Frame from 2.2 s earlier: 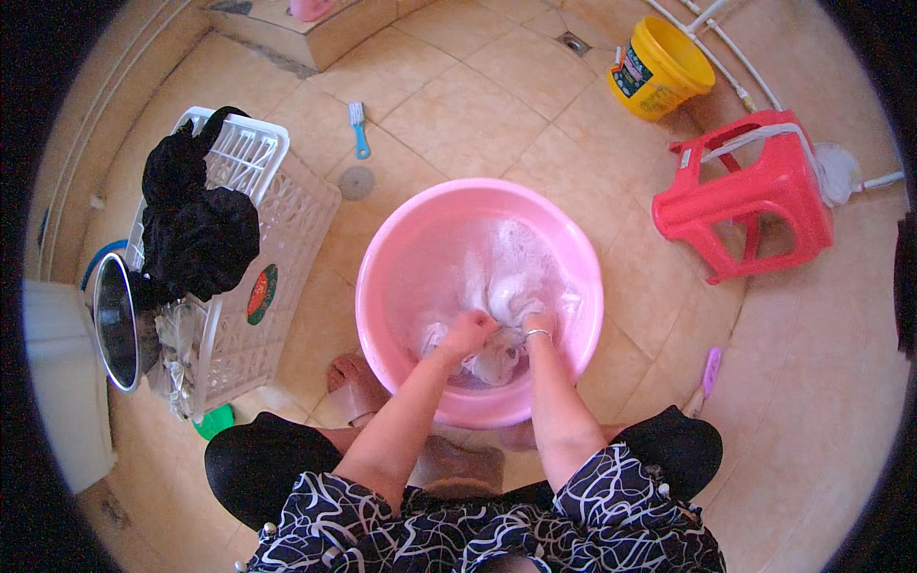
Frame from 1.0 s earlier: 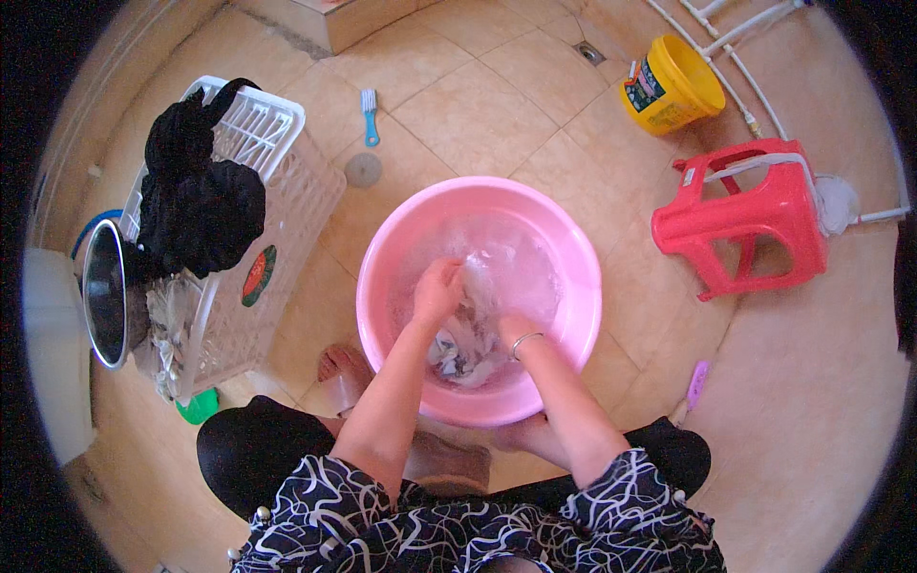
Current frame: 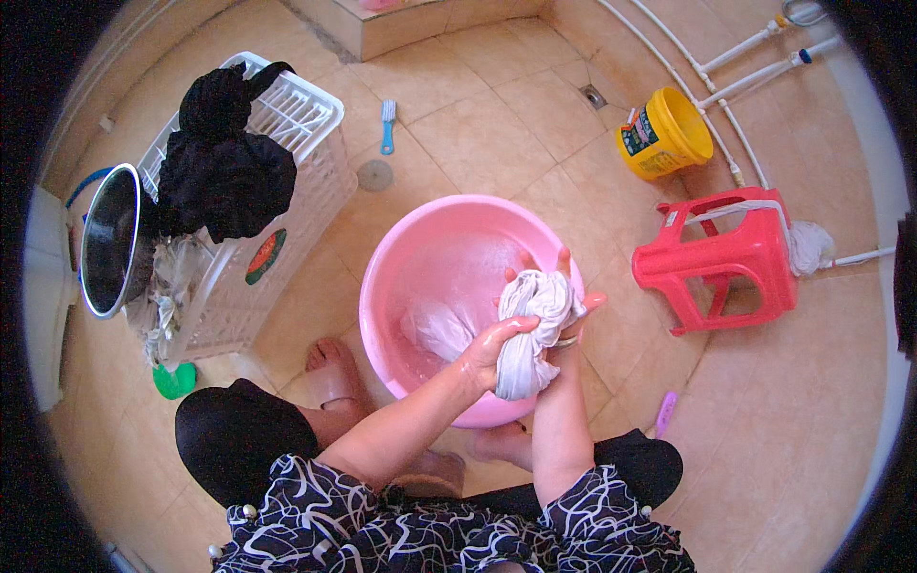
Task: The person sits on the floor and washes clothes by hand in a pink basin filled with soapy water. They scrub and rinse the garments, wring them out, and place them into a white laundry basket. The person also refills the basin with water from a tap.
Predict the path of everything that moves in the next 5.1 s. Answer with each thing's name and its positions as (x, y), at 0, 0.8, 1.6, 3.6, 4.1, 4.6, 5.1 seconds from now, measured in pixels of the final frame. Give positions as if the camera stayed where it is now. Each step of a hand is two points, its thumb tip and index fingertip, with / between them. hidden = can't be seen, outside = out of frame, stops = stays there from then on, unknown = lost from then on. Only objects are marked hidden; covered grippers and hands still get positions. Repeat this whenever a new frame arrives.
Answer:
pale pink printed garment: (527, 327) (509, 309) (439, 316) (466, 324) (464, 326) (468, 322) (452, 330)
left hand: (535, 326)/(550, 317) (514, 320)/(503, 288) (426, 290)/(442, 292) (436, 311)/(438, 301) (448, 283)/(438, 294) (411, 260)/(413, 257) (426, 265)/(424, 261)
right hand: (596, 292)/(557, 266) (520, 299)/(534, 280) (444, 352)/(449, 338) (494, 324)/(507, 309) (505, 315)/(509, 321) (542, 315)/(545, 295) (502, 348)/(507, 344)

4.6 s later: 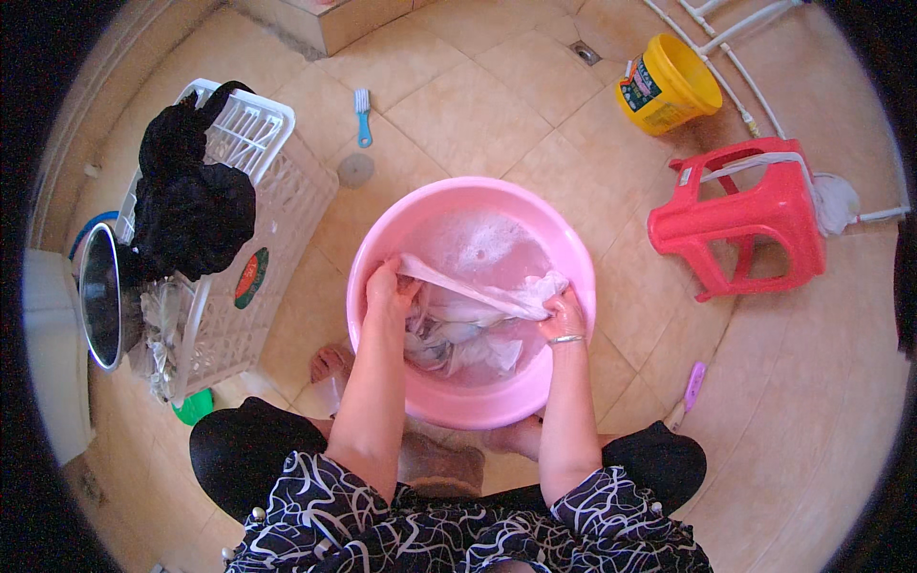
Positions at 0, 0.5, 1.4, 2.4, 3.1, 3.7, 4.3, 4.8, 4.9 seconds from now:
pale pink printed garment: (466, 315) (450, 326) (465, 307) (472, 322) (633, 276) (491, 287) (441, 294) (431, 286) (461, 286)
left hand: (397, 258)/(399, 254) (409, 264)/(408, 260) (403, 239)/(396, 250) (481, 300)/(494, 270) (449, 210)/(461, 209) (458, 247)/(458, 228) (457, 319)/(451, 315) (449, 299)/(458, 307) (467, 303)/(477, 306)
right hand: (545, 299)/(546, 275) (509, 336)/(515, 330) (566, 286)/(558, 279) (507, 274)/(502, 265) unknown

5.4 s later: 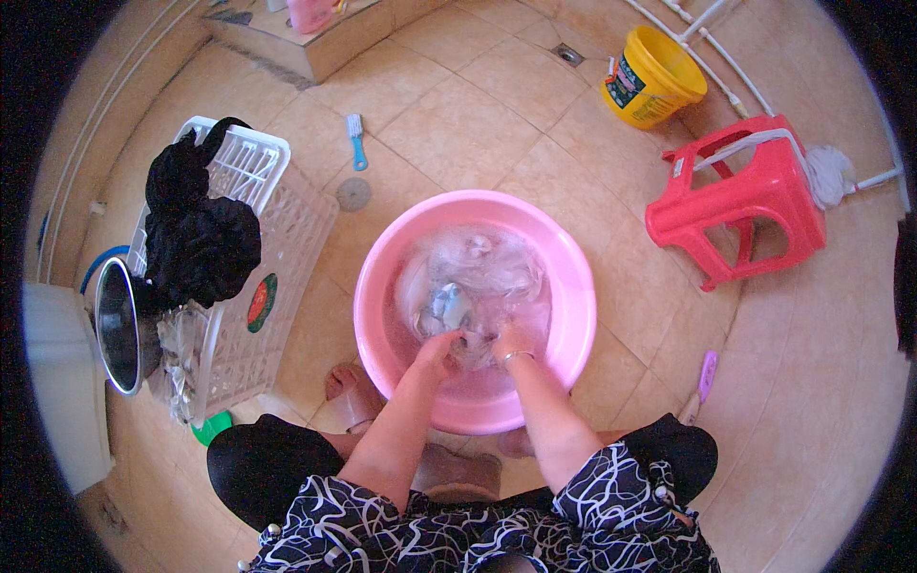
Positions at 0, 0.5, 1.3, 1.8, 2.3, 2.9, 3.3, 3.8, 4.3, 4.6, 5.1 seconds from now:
pale pink printed garment: (464, 301) (488, 299) (473, 327) (503, 342) (460, 345) (468, 322) (467, 312) (491, 316) (477, 327) (475, 321) (481, 318)
left hand: (462, 332)/(468, 335) (482, 321)/(493, 327) (464, 318)/(478, 319) (518, 356)/(515, 375) (452, 309)/(468, 307) (441, 321)/(440, 313) (436, 309)/(452, 309) (472, 287)/(489, 290) (441, 313)/(431, 306) (442, 300)/(452, 304) (470, 289)/(486, 296)
right hand: (495, 332)/(504, 321) (482, 314)/(487, 321) (470, 338)/(480, 332) (507, 317)/(506, 306) (462, 337)/(467, 340) (495, 328)/(506, 318) (455, 328)/(461, 318) (505, 274)/(502, 281) (503, 316)/(514, 300) (468, 327)/(475, 318) (503, 289)/(492, 279)

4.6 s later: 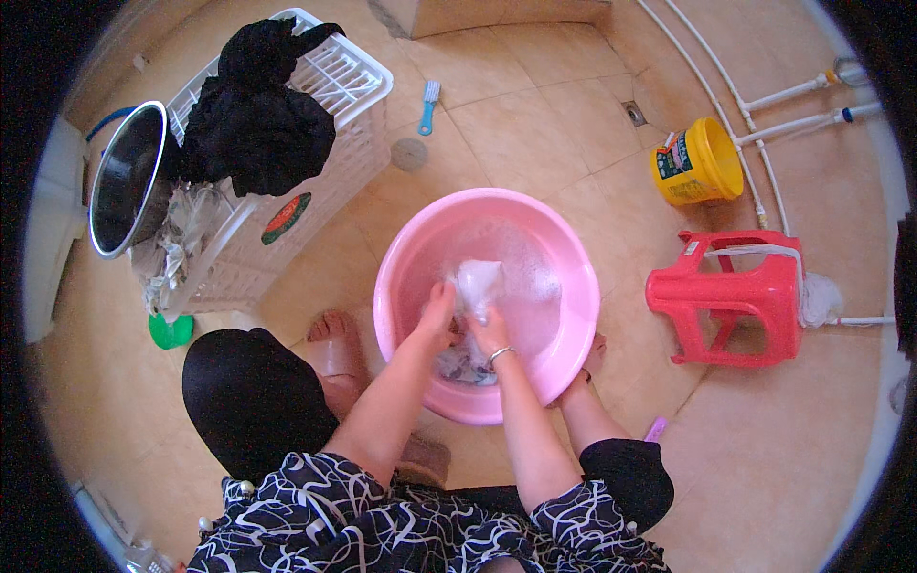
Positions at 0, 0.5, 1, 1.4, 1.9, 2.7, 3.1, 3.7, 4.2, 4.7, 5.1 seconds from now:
pale pink printed garment: (473, 315) (493, 312) (480, 321) (481, 314) (457, 304) (465, 304) (458, 324) (479, 316) (472, 341) (484, 314) (475, 319)
left hand: (451, 285)/(455, 292) (494, 282)/(506, 294) (510, 293)/(494, 298) (467, 341)/(454, 312) (469, 324)/(465, 331) (468, 349)/(460, 340) (448, 310)/(464, 318) (489, 370)/(487, 362) (457, 306)/(468, 316) (471, 305)/(473, 304) (460, 322)/(461, 315)
right hand: (466, 318)/(472, 313) (524, 293)/(510, 281) (518, 296)/(500, 290) (538, 312)/(535, 318) (492, 328)/(499, 320) (500, 321)/(517, 310) (453, 332)/(457, 324) (493, 313)/(507, 321) (484, 322)/(487, 315) (495, 309)/(500, 312) (482, 301)/(500, 289)

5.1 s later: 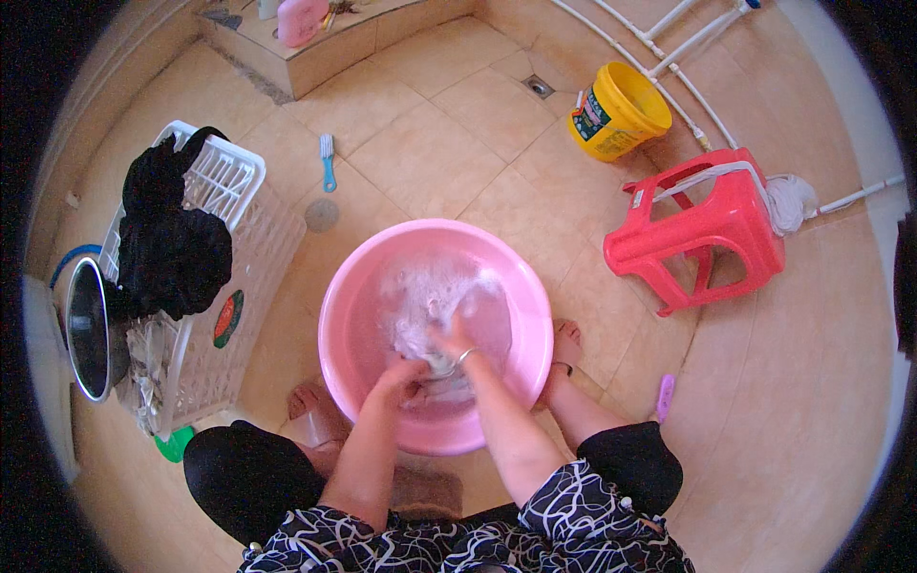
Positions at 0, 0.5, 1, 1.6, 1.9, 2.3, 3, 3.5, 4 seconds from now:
pale pink printed garment: (430, 351) (419, 352) (418, 350) (418, 332) (428, 325) (399, 351) (416, 351) (426, 332) (446, 331)
left hand: (414, 360)/(415, 352) (392, 328)/(396, 331) (410, 353)/(396, 331) (381, 299)/(381, 283) (377, 267)/(383, 243) (362, 340)/(359, 328) (380, 350)/(371, 341) (364, 256)/(371, 249) (428, 285)/(426, 273)
right hand: (430, 332)/(445, 313) (441, 324)/(445, 326) (442, 354)/(452, 332) (476, 320)/(491, 327) (509, 296)/(518, 291) (450, 409)/(453, 392) (452, 393)/(462, 382) (546, 288)/(539, 284) (516, 283)/(523, 280)

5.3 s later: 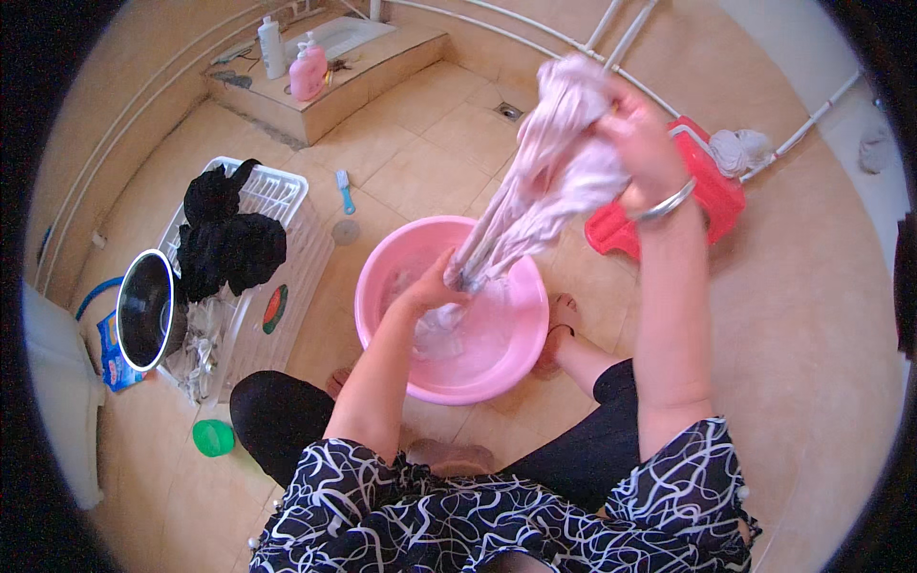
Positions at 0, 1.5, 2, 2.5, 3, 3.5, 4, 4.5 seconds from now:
pale pink printed garment: (516, 215) (435, 315) (443, 314) (455, 340) (450, 338) (441, 317) (459, 277) (476, 297)
left hand: (470, 293)/(461, 254) (446, 314)/(457, 332) (460, 335)/(457, 341) (443, 338)/(446, 346) (415, 326)/(407, 327) (425, 275)/(447, 286) (483, 284)/(482, 274) (486, 302)/(499, 300)
right hand: (584, 109)/(567, 77) (452, 329)/(460, 322) (457, 317)/(468, 333) (480, 335)/(495, 330) (462, 340)/(475, 317) (446, 326)/(442, 300) (454, 239)/(462, 233) (503, 247)/(474, 244)

